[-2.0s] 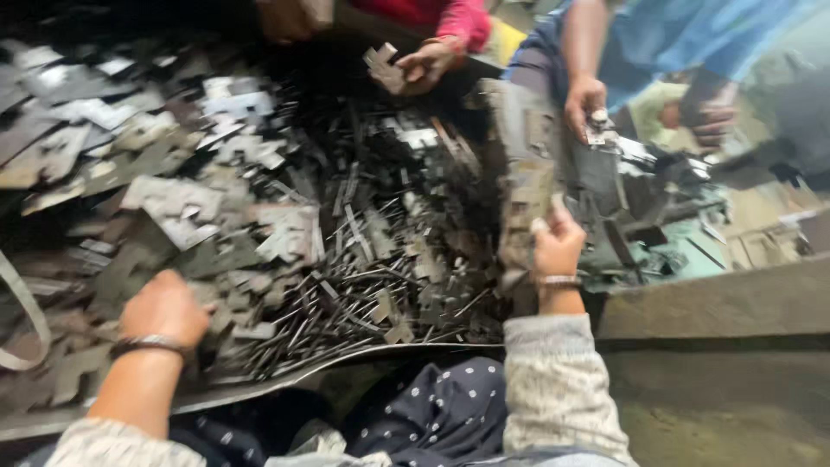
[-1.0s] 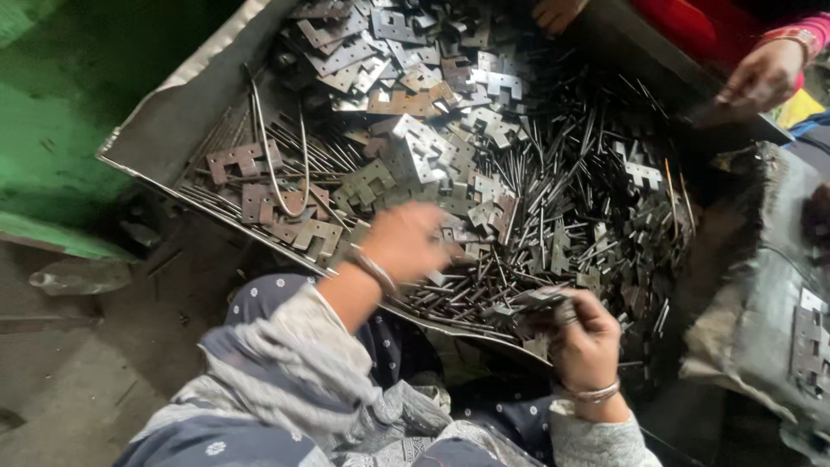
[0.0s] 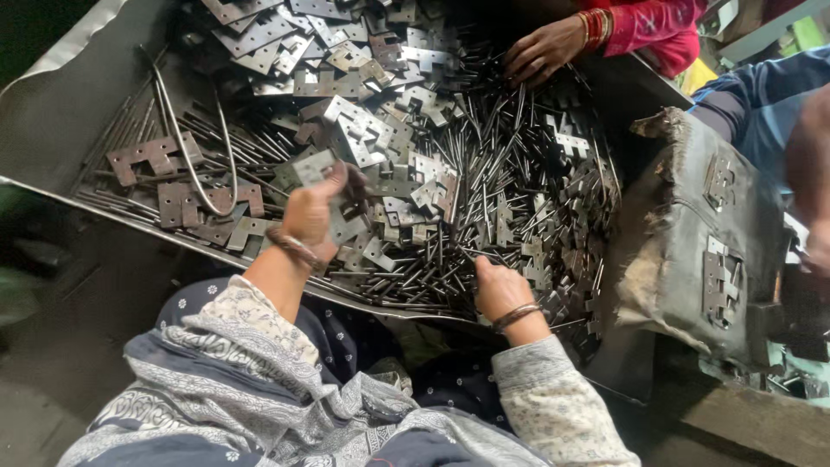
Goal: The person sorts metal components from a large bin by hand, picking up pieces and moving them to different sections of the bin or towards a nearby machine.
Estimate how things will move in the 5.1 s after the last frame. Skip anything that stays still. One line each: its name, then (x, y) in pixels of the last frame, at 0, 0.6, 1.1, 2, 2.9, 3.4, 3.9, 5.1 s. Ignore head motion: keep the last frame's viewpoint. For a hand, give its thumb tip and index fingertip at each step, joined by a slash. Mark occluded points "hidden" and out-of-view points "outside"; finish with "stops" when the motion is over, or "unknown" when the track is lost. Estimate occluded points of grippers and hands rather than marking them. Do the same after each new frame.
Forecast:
notched steel hinge plate: (469, 259) (414, 286) (687, 262) (713, 270) (713, 270) (713, 270) (713, 270) hidden
notched steel hinge plate: (327, 192) (400, 280) (690, 262) (711, 269) (711, 269) hidden hidden hidden
notched steel hinge plate: hidden hidden hidden (371, 176) (364, 202) (325, 193) (392, 241) (707, 271)
notched steel hinge plate: hidden hidden hidden (420, 179) (546, 249) (472, 233) (514, 221) (707, 271)
left hand: (329, 154)/(352, 172) (434, 222)/(451, 242) (349, 245)/(309, 217) (365, 219)/(367, 212) (351, 154)/(384, 146) (347, 165)/(359, 163) (406, 193)/(417, 207) (350, 245)/(335, 218)
right hand: (486, 280)/(483, 269) (447, 292)/(451, 258) (664, 280)/(687, 257) (430, 212)/(426, 184) (548, 251)/(565, 221) (482, 237)/(472, 219) (513, 239)/(512, 213) (687, 283)/(694, 257)

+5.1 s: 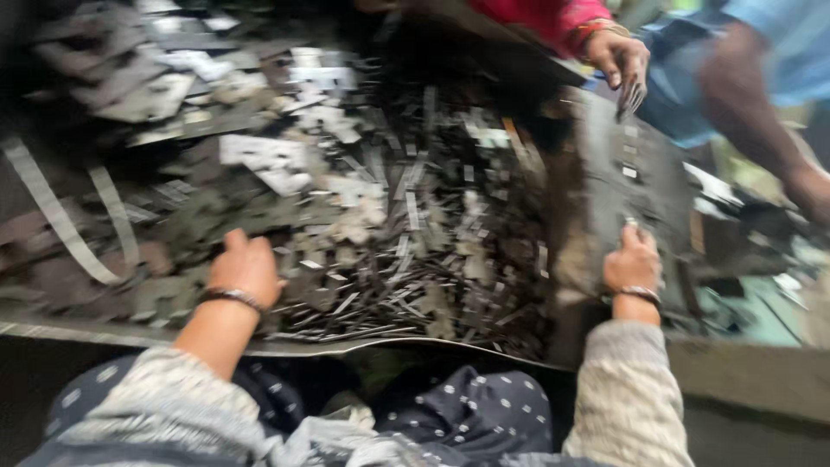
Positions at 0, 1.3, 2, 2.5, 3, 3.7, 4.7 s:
notched steel hinge plate: hidden (454, 253) (378, 275) (490, 242) (635, 228) (605, 228) (605, 228)
notched steel hinge plate: hidden (349, 286) (317, 283) (490, 242) (635, 228) (605, 228) (605, 228)
notched steel hinge plate: hidden hidden hidden hidden hidden (338, 206) (390, 266)
notched steel hinge plate: hidden hidden hidden hidden hidden (327, 283) (320, 263)
left hand: (282, 283)/(260, 258) (356, 291)/(355, 289) (334, 242)/(351, 238) (240, 272)/(225, 267) (266, 263)/(250, 254) (325, 303)/(328, 303) (351, 243)/(364, 240)
right hand: (619, 248)/(619, 221) (489, 255)/(496, 236) (405, 298)/(407, 258) (511, 258)/(502, 230) (632, 250)/(639, 225) (351, 227)/(355, 201) (422, 277)/(415, 268)

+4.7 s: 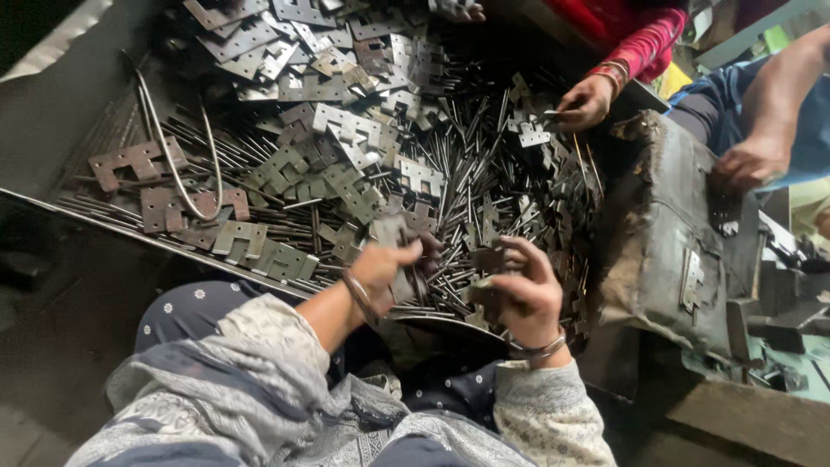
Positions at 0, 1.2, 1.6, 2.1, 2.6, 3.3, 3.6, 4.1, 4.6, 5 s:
notched steel hinge plate: (490, 272) (710, 291) (710, 291) (710, 291) (710, 291) hidden hidden hidden hidden hidden
notched steel hinge plate: (393, 253) (710, 291) (710, 291) (710, 291) (710, 291) hidden hidden hidden hidden hidden
notched steel hinge plate: hidden hidden (423, 226) (520, 262) (470, 246) (541, 264) (557, 277) (716, 295) hidden hidden
notched steel hinge plate: hidden hidden hidden (403, 221) (396, 241) (541, 264) (557, 277) (716, 295) hidden hidden
left hand: (424, 240)/(437, 241) (409, 242)/(412, 232) (402, 233)/(393, 226) (404, 243)/(400, 245) (402, 215)/(419, 213) (364, 293)/(351, 270) (365, 288)/(364, 263) (380, 298)/(378, 288) (328, 168)/(341, 164) (351, 287)/(341, 273)
right hand: (490, 288)/(488, 278) (501, 261)/(494, 228) (433, 239)/(424, 215) (528, 275)/(531, 249) (462, 268)/(483, 223) (550, 294)/(546, 264) (570, 310)/(575, 282) (709, 312)/(728, 293) (617, 217)/(611, 187) (379, 214)/(352, 184)

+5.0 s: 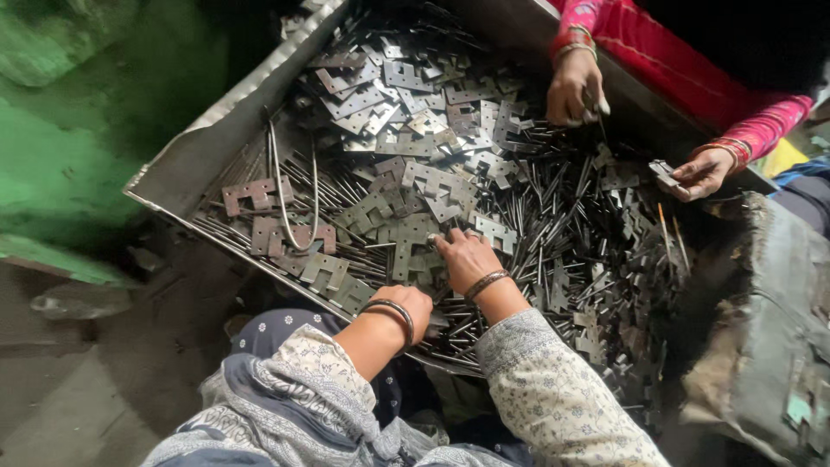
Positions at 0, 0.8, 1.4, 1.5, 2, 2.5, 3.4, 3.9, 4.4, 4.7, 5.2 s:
notched steel hinge plate: (434, 244) (523, 281) (474, 309) (470, 307) (580, 333) outside hidden hidden hidden hidden hidden
notched steel hinge plate: (412, 275) (435, 271) (464, 300) (462, 294) (580, 333) outside hidden hidden hidden hidden hidden
notched steel hinge plate: hidden hidden hidden hidden hidden hidden (414, 251) (582, 278) (510, 270) (499, 275) (481, 288)
notched steel hinge plate: hidden hidden hidden hidden hidden hidden hidden (429, 266) (398, 220) (395, 223) (470, 286)
left hand: (422, 334)/(416, 319) (447, 243)/(461, 244) (465, 262)/(503, 281) (468, 265)/(501, 286) (401, 303)/(383, 278) (356, 310)/(339, 264) (376, 286)/(361, 266) (432, 291)/(417, 277) (380, 199)/(406, 194) (397, 201)/(415, 195) (462, 263)/(475, 279)
right hand: (459, 270)/(439, 239) (520, 294)/(523, 275) (465, 354)/(470, 310) (461, 356)/(474, 310) (595, 350)/(583, 312) outside (422, 289)/(399, 274) (589, 271)/(579, 262) (523, 277)/(514, 244) (519, 276)/(510, 252) (496, 317)/(495, 287)

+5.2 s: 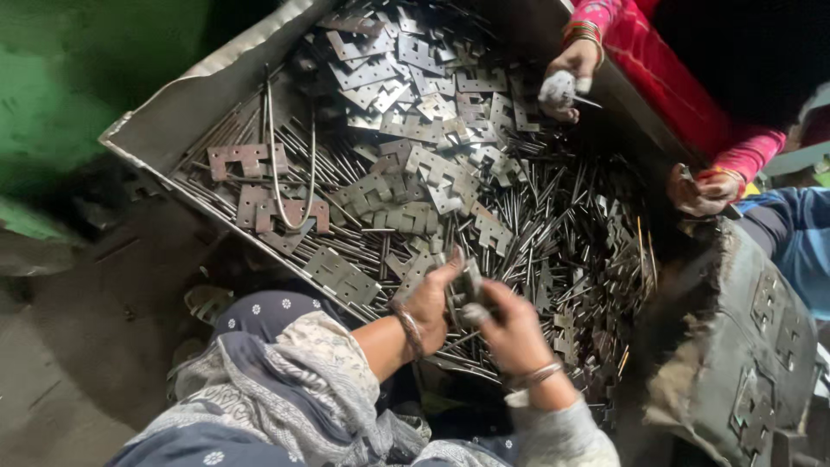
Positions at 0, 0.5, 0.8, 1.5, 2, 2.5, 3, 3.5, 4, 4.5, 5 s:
notched steel hinge plate: (467, 283) (603, 337) (758, 403) hidden hidden hidden hidden hidden hidden hidden hidden
notched steel hinge plate: (456, 279) (603, 337) (758, 403) hidden hidden hidden hidden hidden hidden hidden hidden
notched steel hinge plate: hidden hidden hidden (509, 266) (519, 271) (517, 368) (495, 338) (531, 344) (449, 339) (557, 348) (688, 364)
notched steel hinge plate: hidden hidden hidden hidden hidden (442, 294) (427, 287) (393, 261) (447, 328) (557, 348) (688, 364)
left hand: (453, 255)/(463, 273) (415, 212)/(387, 190) (362, 232)/(352, 222) (465, 261)/(478, 266) (451, 224)/(468, 175) (436, 280)/(434, 280) (419, 296)/(420, 282) (428, 269)/(433, 263) (470, 317)/(479, 322) (410, 319)/(449, 263) (444, 325)/(459, 309)
right hand: (478, 313)/(480, 283) (611, 360)/(608, 337) (741, 406)/(771, 400) (517, 287)/(521, 254) (526, 278)/(528, 265) (519, 367)/(530, 352) (509, 363)/(527, 344) (545, 367)/(548, 346) (473, 371)/(489, 340) (596, 390)/(608, 366) (672, 381)/(684, 360)

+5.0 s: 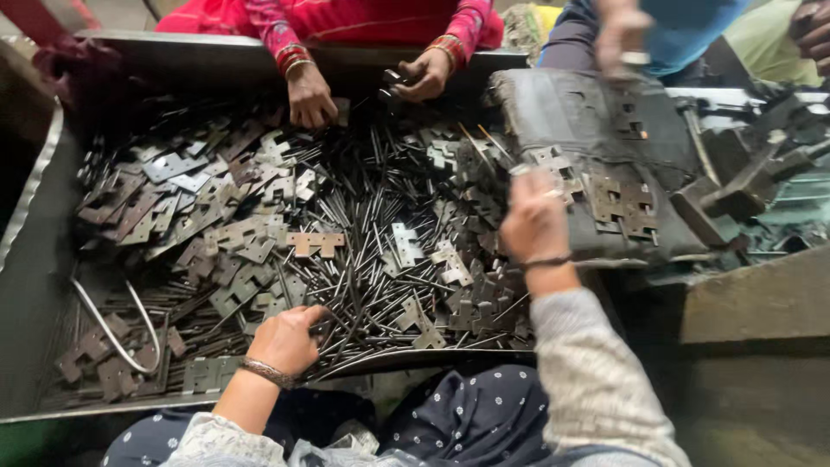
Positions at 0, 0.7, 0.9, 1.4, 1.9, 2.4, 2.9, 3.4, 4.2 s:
notched steel hinge plate: (451, 262) (449, 260) (453, 270) (459, 272) (340, 314) (496, 182) (566, 182) (566, 182) hidden
notched steel hinge plate: hidden (295, 302) (306, 298) (238, 309) (332, 316) (496, 183) (566, 182) (566, 182) hidden
notched steel hinge plate: hidden hidden hidden hidden hidden hidden hidden (297, 293) (434, 276)
left hand: (318, 333)/(321, 311) (319, 306)/(300, 301) (315, 311)/(315, 303) (257, 283)/(263, 278) (329, 292)/(357, 294) (301, 340)/(261, 331) (286, 329)/(286, 301) (210, 320)/(206, 308) (315, 291)/(315, 291)
right hand: (522, 208)/(516, 185) (463, 277)/(453, 266) (465, 291)/(452, 268) (463, 244)/(463, 223) (363, 333)/(344, 293) (511, 224)/(520, 192) (462, 202)/(452, 184) (333, 312)/(326, 305) (454, 266)/(458, 245)

